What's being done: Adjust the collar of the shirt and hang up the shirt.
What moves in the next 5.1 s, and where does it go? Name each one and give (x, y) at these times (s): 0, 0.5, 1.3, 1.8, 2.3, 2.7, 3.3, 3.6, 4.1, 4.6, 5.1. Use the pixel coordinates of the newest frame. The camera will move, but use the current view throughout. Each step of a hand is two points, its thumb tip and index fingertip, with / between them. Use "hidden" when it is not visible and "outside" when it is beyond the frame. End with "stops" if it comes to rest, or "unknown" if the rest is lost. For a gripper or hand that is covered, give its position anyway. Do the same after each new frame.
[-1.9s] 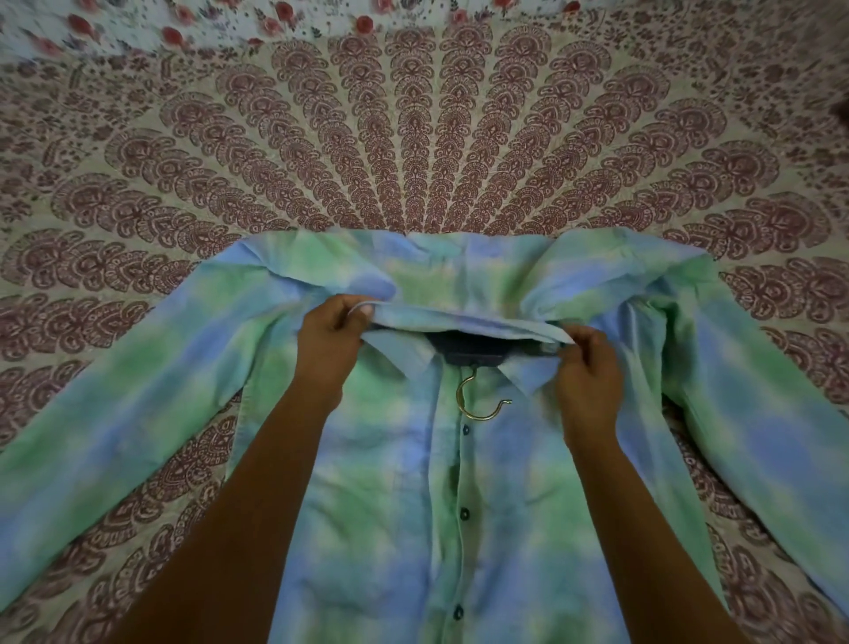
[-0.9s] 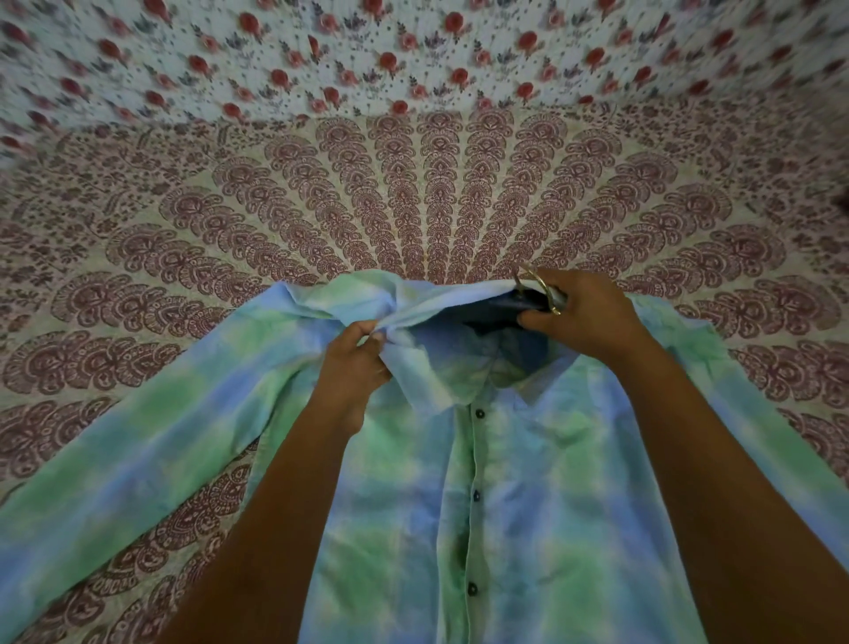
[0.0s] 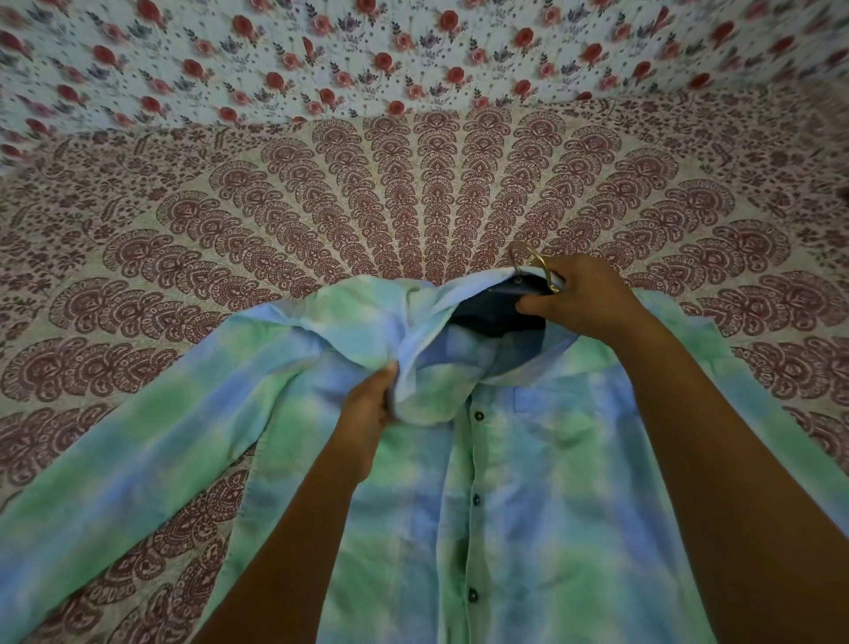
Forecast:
green and blue plaid shirt: (474, 534) (472, 537) (476, 521) (476, 519) (479, 512) (481, 511) (476, 512) (475, 516) (472, 526) (489, 534) (497, 565)
black hanger with gold hook: (504, 304) (501, 306) (488, 332) (503, 314) (523, 326) (529, 312) (505, 388) (504, 398) (505, 400) (521, 355) (524, 357)
left hand: (397, 364)/(414, 368) (414, 418)/(422, 403) (433, 304)/(436, 312) (476, 321)/(463, 302) (500, 333)/(486, 314) (501, 317)/(499, 289) (481, 311)/(458, 329) (462, 345)/(443, 365) (464, 434)/(508, 396) (513, 376)/(510, 336) (518, 366)/(512, 327)
right hand: (520, 300)/(553, 295) (517, 303)/(529, 305) (515, 353)/(514, 333) (532, 301)/(526, 278) (541, 276)/(542, 304) (568, 259)/(558, 289) (545, 327)/(542, 351) (569, 391)/(572, 389) (589, 400)/(588, 385) (629, 335)/(597, 338) (651, 337)/(613, 351)

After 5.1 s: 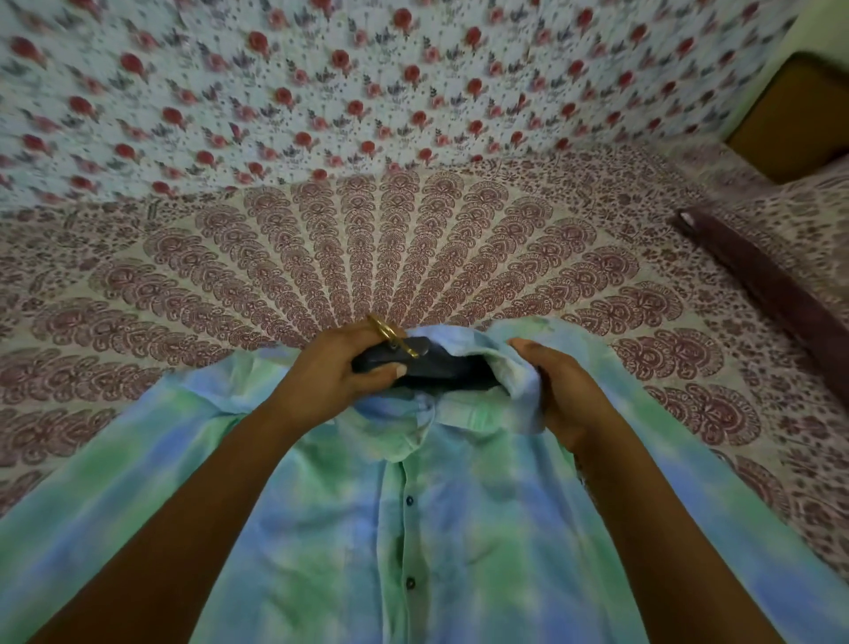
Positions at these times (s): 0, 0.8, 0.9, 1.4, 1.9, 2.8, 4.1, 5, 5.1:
green and blue plaid shirt: (410, 531) (397, 609) (387, 630) hidden hidden hidden hidden hidden hidden
black hanger with gold hook: (414, 363) (393, 351) (374, 310) hidden hidden hidden hidden hidden hidden
left hand: (405, 367)/(407, 342) (379, 341)/(394, 314) (367, 291)/(380, 270) unknown
right hand: (510, 338)/(487, 352) (480, 404)/(487, 334) (467, 400)/(488, 306) unknown

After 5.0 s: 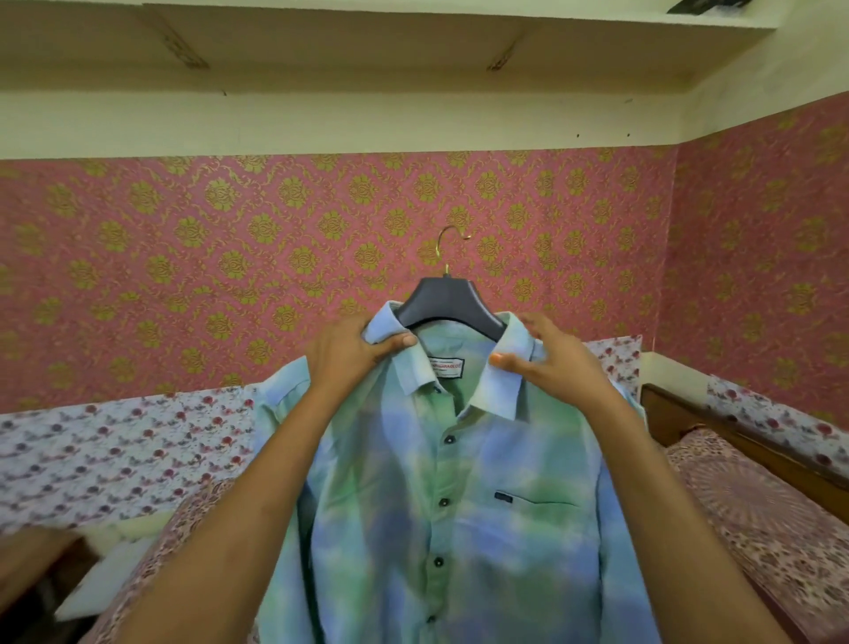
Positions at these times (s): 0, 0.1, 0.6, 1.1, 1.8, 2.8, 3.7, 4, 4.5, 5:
green and blue plaid shirt: (442, 531) (435, 542) (464, 556) (479, 571) (471, 593) (437, 599) hidden hidden hidden hidden
black hanger with gold hook: (447, 300) (446, 306) (475, 319) (502, 330) (474, 343) (460, 331) hidden hidden hidden hidden
left hand: (416, 336)/(361, 347) (414, 339)/(361, 352) (309, 398)/(313, 373) (310, 387)/(318, 400) (389, 399)/(392, 375) (406, 387)/(370, 389) unknown
right hand: (491, 355)/(512, 324) (483, 361)/(520, 371) (511, 370)/(557, 390) (550, 386)/(593, 400) (525, 392)/(568, 407) (497, 395)/(550, 388) unknown

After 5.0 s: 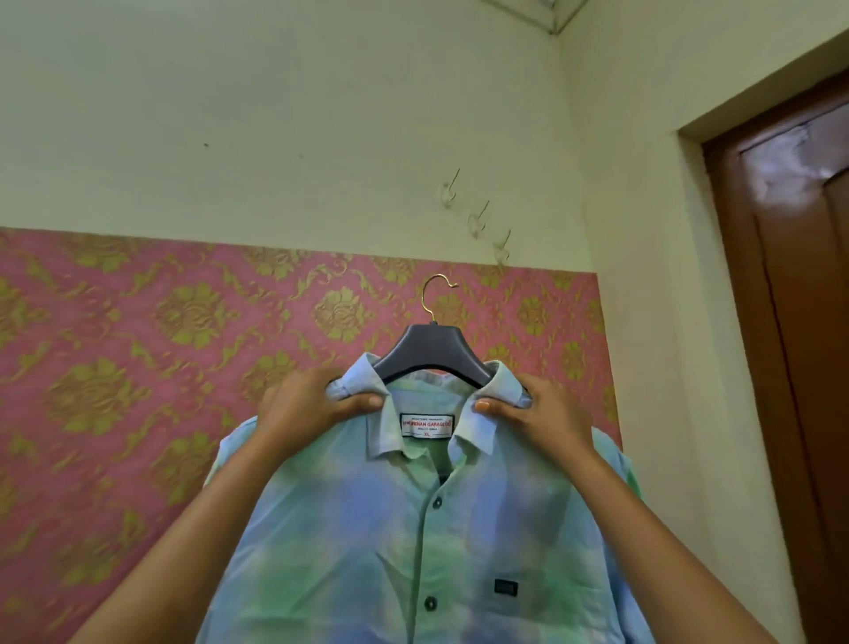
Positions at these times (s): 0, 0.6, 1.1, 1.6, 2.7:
green and blue plaid shirt: (430, 564) (464, 343) (461, 310) (458, 320) (497, 420)
black hanger with gold hook: (432, 347) (473, 241) (474, 209) (468, 225) (498, 243)
left hand: (384, 396)/(334, 402) (426, 250)/(401, 261) (440, 203)/(406, 210) (431, 222)/(398, 231) (467, 404)/(442, 375)
right hand: (476, 398)/(499, 404) (486, 263)/(499, 265) (488, 222)/(509, 238) (480, 237)/(495, 252) (510, 397)/(504, 370)

